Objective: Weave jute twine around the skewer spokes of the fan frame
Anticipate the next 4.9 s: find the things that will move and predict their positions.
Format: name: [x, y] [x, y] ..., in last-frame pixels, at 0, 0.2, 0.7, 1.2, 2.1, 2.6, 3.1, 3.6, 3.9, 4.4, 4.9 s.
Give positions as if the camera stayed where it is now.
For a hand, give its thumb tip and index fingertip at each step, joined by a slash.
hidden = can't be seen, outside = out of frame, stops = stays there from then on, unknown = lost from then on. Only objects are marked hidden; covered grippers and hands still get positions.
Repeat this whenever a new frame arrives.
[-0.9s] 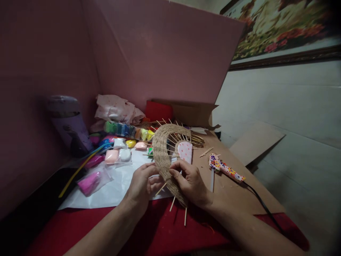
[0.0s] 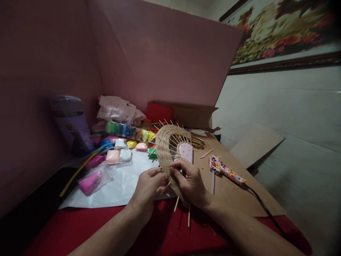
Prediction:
left hand: [173, 177]/[172, 173] [173, 176]/[173, 174] [174, 176]/[173, 173] [172, 170]/[172, 167] [168, 169]/[165, 165] [166, 167]/[161, 164] [166, 166]/[163, 165] [166, 165]/[163, 166] [166, 165]/[163, 165] [167, 165]/[165, 165] [166, 166]/[166, 165]
right hand: [172, 168]/[169, 170] [172, 167]/[168, 169] [172, 166]/[166, 163] [170, 165]/[166, 167] [164, 164]/[163, 167] [161, 163]/[159, 165] [162, 162]/[161, 164] [166, 162]/[162, 164] [169, 166]/[162, 165] [167, 168]/[162, 168] [166, 170]/[162, 168]

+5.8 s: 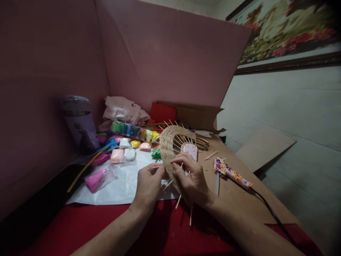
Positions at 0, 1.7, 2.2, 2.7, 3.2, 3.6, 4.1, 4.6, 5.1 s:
floral-patterned hot glue gun: [227, 170] [227, 169] [243, 153] [196, 165] [190, 164] stops
right hand: [175, 165]/[171, 166] [227, 173]/[221, 159] [234, 160]/[232, 161] [193, 177]/[202, 187] [184, 174]/[178, 176] [182, 174]/[177, 179] [182, 173]/[175, 175] stops

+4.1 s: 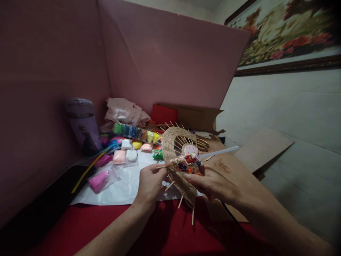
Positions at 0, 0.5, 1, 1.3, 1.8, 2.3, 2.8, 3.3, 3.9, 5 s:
floral-patterned hot glue gun: [191, 166] [191, 166] [192, 166] [191, 166] [192, 166] [191, 166] [191, 166] [191, 165] [194, 157] [226, 165]
right hand: [184, 174]/[177, 176] [184, 176]/[177, 178] [184, 174]/[176, 177] [186, 183]/[176, 180] [188, 185]/[179, 181] [183, 173]/[176, 176] [185, 177]/[178, 180] [185, 177]/[178, 181] [184, 167]/[185, 178] [228, 168]/[224, 164]

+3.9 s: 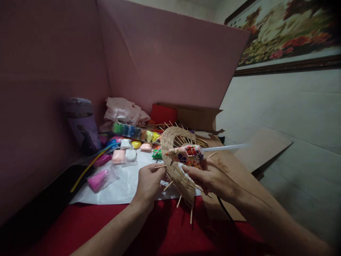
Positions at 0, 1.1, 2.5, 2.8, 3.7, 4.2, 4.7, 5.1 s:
floral-patterned hot glue gun: [192, 156] [225, 165] [224, 172] stops
left hand: [170, 168]/[171, 168] [169, 168]/[170, 168] [168, 169]/[164, 165] [165, 166]/[164, 165] [165, 164]/[164, 168] [163, 164]/[161, 167] stops
right hand: [182, 167]/[183, 177] [227, 168]/[223, 163] [170, 175]/[169, 178] [169, 174]/[170, 179] [169, 169]/[172, 174] [169, 170]/[170, 174] [169, 170]/[166, 171] [168, 169]/[164, 169]

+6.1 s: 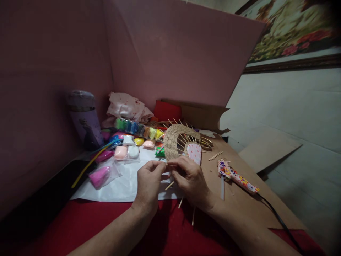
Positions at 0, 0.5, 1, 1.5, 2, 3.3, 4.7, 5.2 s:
left hand: [168, 163]/[167, 167] [169, 163]/[167, 166] [169, 163]/[168, 167] [169, 163]/[168, 167] [160, 154]/[164, 162] [171, 164]/[168, 161] [169, 168]/[167, 162] [167, 161]/[168, 161]
right hand: [172, 168]/[167, 165] [173, 166]/[167, 165] [176, 166]/[168, 167] [177, 165]/[170, 163] [181, 161]/[177, 157] [185, 160]/[181, 169] [178, 166]/[176, 175] [180, 164]/[178, 171]

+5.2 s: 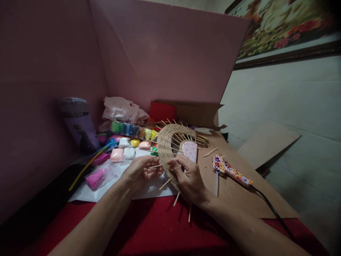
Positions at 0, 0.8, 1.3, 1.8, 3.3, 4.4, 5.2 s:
left hand: [160, 160]/[161, 160] [147, 157]/[146, 154] [158, 164]/[159, 160] [157, 164]/[160, 163] [163, 164]/[163, 168] [164, 160]/[163, 170] [164, 166]/[160, 171]
right hand: [171, 162]/[170, 169] [195, 146]/[194, 160] [178, 155]/[178, 163] [170, 163]/[172, 174] [175, 156]/[170, 160] [173, 159]/[168, 163] [173, 159]/[169, 164]

